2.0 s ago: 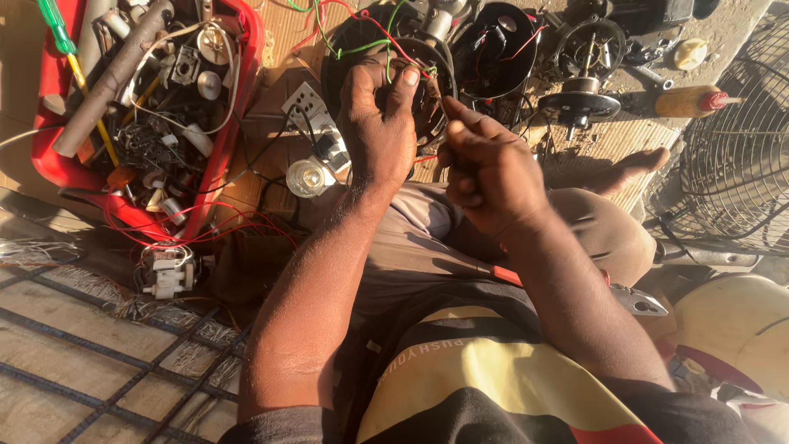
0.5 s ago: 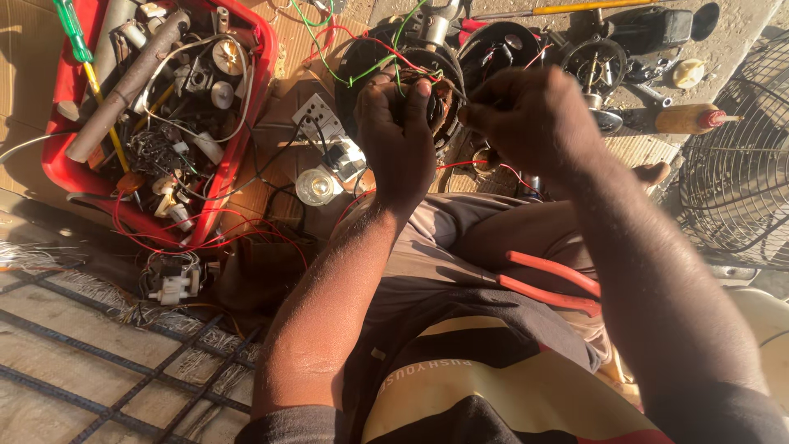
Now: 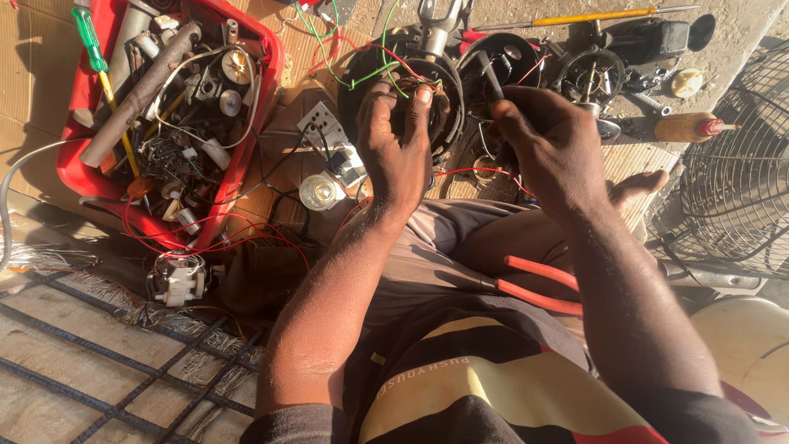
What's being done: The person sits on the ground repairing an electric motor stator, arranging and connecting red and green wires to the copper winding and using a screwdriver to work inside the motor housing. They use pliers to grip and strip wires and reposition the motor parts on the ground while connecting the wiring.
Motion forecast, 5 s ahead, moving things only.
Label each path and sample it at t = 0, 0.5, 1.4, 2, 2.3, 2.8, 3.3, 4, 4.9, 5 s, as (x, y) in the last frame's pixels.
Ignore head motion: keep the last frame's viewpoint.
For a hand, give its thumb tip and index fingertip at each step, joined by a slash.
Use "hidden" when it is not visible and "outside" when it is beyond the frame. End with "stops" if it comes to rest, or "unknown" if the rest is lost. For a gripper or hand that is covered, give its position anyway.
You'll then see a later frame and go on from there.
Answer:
black motor housing with copper stator and wires: (402, 96) (389, 86) (400, 101) (395, 121) (404, 126) (402, 114) (402, 116) (409, 122) (394, 130) (398, 132)
short yellow-handled flat screwdriver: (499, 97) (452, 137) (477, 168) (462, 128) (473, 133) (476, 134) (471, 144) (461, 187) (472, 190) (477, 192)
left hand: (426, 93)/(410, 100) (416, 80)/(403, 92) (434, 111)/(427, 116) (413, 140)/(411, 128) (422, 147)/(423, 132) (427, 125)/(425, 117) (415, 134)/(421, 125) (414, 134)/(424, 130) (397, 147)/(405, 144) (401, 141)/(407, 132)
right hand: (501, 109)/(500, 101) (454, 140)/(446, 141) (478, 174)/(476, 155) (432, 141)/(443, 127) (450, 143)/(453, 138) (451, 135)/(458, 129) (455, 152)/(454, 144) (437, 195)/(443, 170) (438, 181)/(448, 160) (445, 184)/(453, 165)

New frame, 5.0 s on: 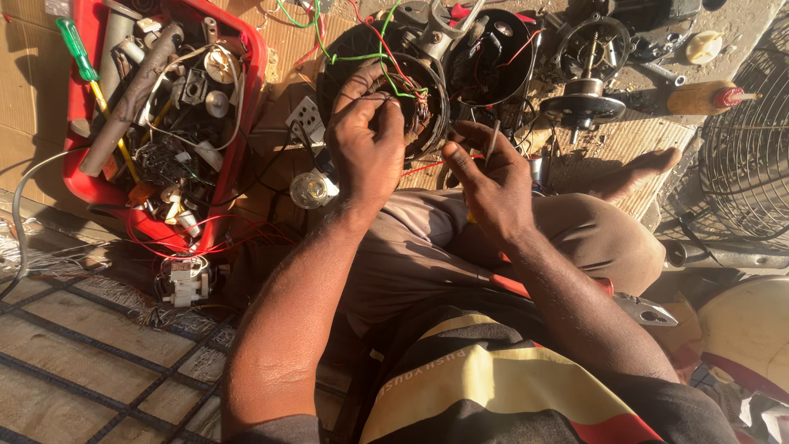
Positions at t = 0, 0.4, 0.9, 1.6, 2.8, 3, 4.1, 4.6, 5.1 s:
black motor housing with copper stator and wires: (388, 91) (381, 105) (381, 105) (375, 103) (386, 110) (385, 110) (395, 108) (396, 112) (392, 114)
short yellow-handled flat screwdriver: (487, 158) (505, 190) (499, 221) (512, 173) (455, 169) (450, 166) (444, 143) (447, 141) (440, 135)
left hand: (393, 102)/(399, 91) (370, 161)/(367, 145) (441, 223)/(447, 214) (413, 177)/(378, 58) (453, 146)/(375, 86) (449, 142)/(366, 88) (441, 149)/(364, 95) (457, 160)/(364, 100) (428, 146)/(358, 107)
right hand: (448, 150)/(458, 128) (477, 167)/(474, 158) (466, 215)/(461, 216) (490, 191)/(509, 171) (461, 190)/(455, 159) (454, 186)/(446, 155) (441, 161)/(446, 125) (451, 150)/(449, 124) (433, 147)/(445, 119)

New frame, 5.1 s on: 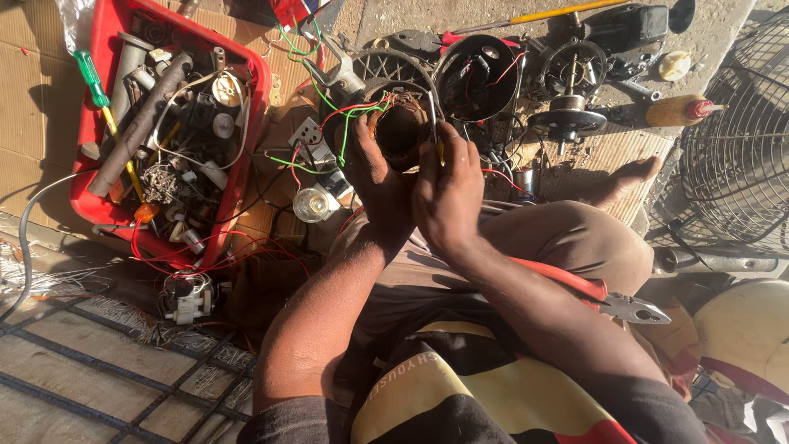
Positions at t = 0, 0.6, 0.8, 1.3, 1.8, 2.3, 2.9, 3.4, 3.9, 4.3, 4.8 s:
black motor housing with copper stator and wires: (392, 121) (398, 120) (396, 121) (391, 122) (383, 119) (383, 120) (383, 118) (383, 118) (376, 114) (357, 115) (346, 114)
short yellow-handled flat screwdriver: (438, 139) (455, 162) (451, 164) (441, 157) (437, 158) (490, 127) (491, 207) (544, 189) (540, 188) (525, 185) (492, 178)
left hand: (427, 150)/(360, 116) (455, 165)/(370, 104) (450, 163)/(367, 105) (402, 157)/(364, 123) (410, 115)/(388, 113) (404, 129)/(399, 125) (445, 231)/(433, 209) (398, 193)/(334, 151) (441, 141)/(339, 87) (400, 175)/(346, 69) (364, 183)/(340, 73)
right hand: (431, 150)/(441, 124) (460, 173)/(458, 162) (455, 167)/(445, 170) (440, 155)/(434, 152) (434, 170)/(435, 149) (482, 141)/(486, 122) (468, 218)/(465, 209) (519, 175)/(518, 175) (522, 177)/(521, 182) (495, 173)/(502, 175) (460, 185)/(467, 180)

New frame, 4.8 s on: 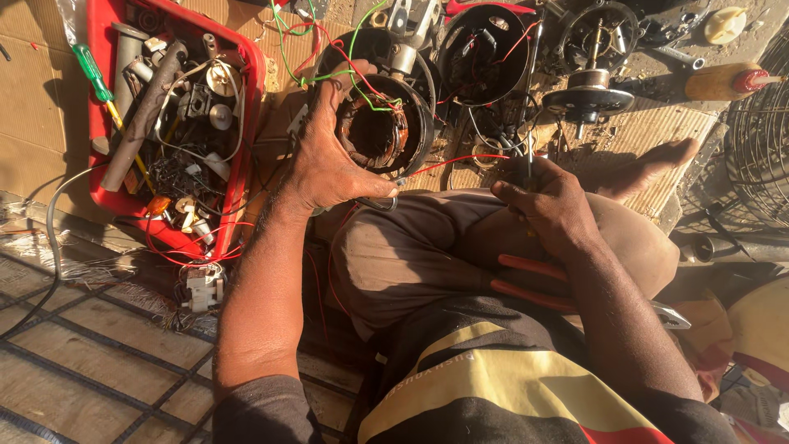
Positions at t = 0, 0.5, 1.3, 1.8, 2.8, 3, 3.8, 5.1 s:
black motor housing with copper stator and wires: (375, 113) (370, 109) (369, 103) (373, 100) (378, 95) (383, 97) (400, 81) (412, 81)
short yellow-handled flat screwdriver: (530, 179) (504, 175) (554, 100) (460, 74) (509, 82) (525, 97) (479, 127) (470, 115)
left hand: (393, 186)/(369, 71) (385, 182)/(360, 66) (384, 177)/(362, 59) (395, 178)/(369, 57) (393, 174)/(377, 59) (403, 168)/(384, 52) (466, 130)/(379, 42) (408, 80)/(398, 40)
right hand: (495, 186)/(503, 180) (498, 182)/(501, 164) (545, 107)/(579, 73) (445, 92)/(463, 58) (514, 76)/(555, 39) (553, 96)/(579, 97) (476, 139)/(472, 113) (466, 129)/(466, 100)

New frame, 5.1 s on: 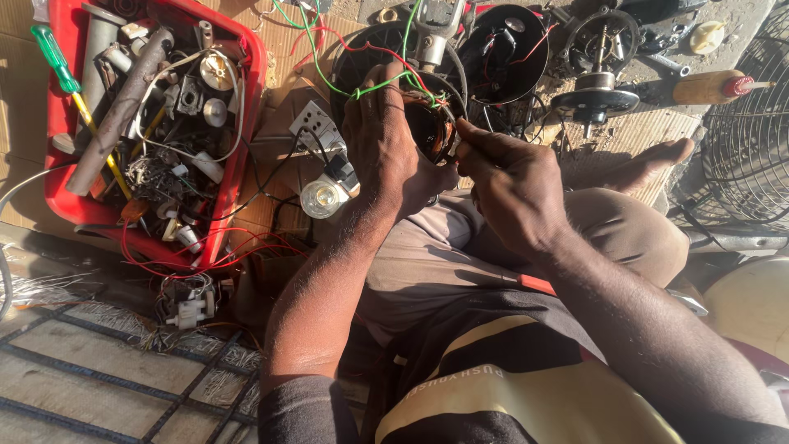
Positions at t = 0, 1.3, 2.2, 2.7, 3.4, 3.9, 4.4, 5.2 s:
short yellow-handled flat screwdriver: (466, 136) (471, 134) (469, 131) (476, 117) (510, 82) (465, 83) (491, 79) (480, 47)
left hand: (398, 100)/(391, 62) (423, 93)/(424, 92) (429, 149)/(377, 39) (406, 141)/(400, 47) (422, 97)/(416, 84) (406, 88)/(403, 85) (398, 105)/(400, 98) (456, 148)/(357, 100)
right hand: (463, 149)/(460, 121) (481, 129)/(469, 116) (476, 129)/(465, 114) (445, 124)/(481, 105) (473, 104)/(475, 88) (433, 103)/(429, 94) (451, 89)/(453, 88) (439, 66)/(441, 59)

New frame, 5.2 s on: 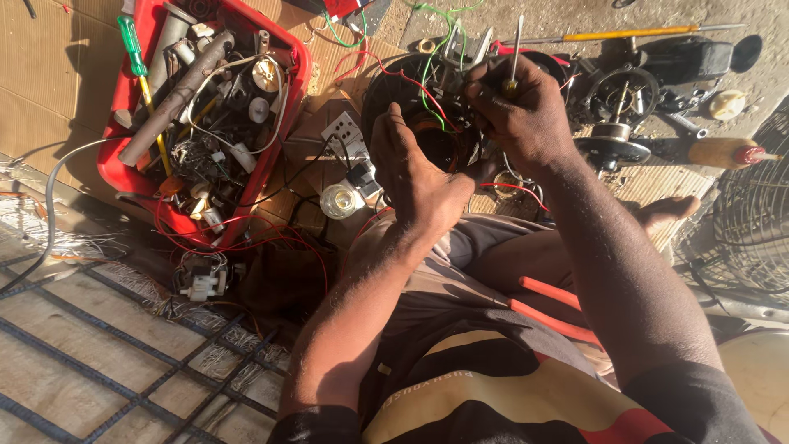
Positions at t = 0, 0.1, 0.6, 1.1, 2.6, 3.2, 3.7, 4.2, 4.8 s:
short yellow-handled flat screwdriver: (512, 79) (511, 84) (615, 157) (534, 202) (497, 196) (493, 196) (498, 198) (515, 165) (490, 201)
left hand: (476, 169)/(390, 111) (465, 168)/(397, 96) (394, 188)/(438, 96) (425, 208)/(370, 162) (388, 170)/(373, 160) (415, 186)/(409, 166) (409, 186)/(396, 166) (408, 190)/(402, 170) (391, 190)/(385, 170)
right hand: (471, 91)/(474, 85) (471, 97)/(474, 89) (564, 157)/(566, 143) (504, 206)/(508, 187) (474, 209)/(490, 206) (463, 208)/(471, 187) (458, 201)/(469, 182) (477, 170)/(475, 156) (445, 210)/(463, 186)

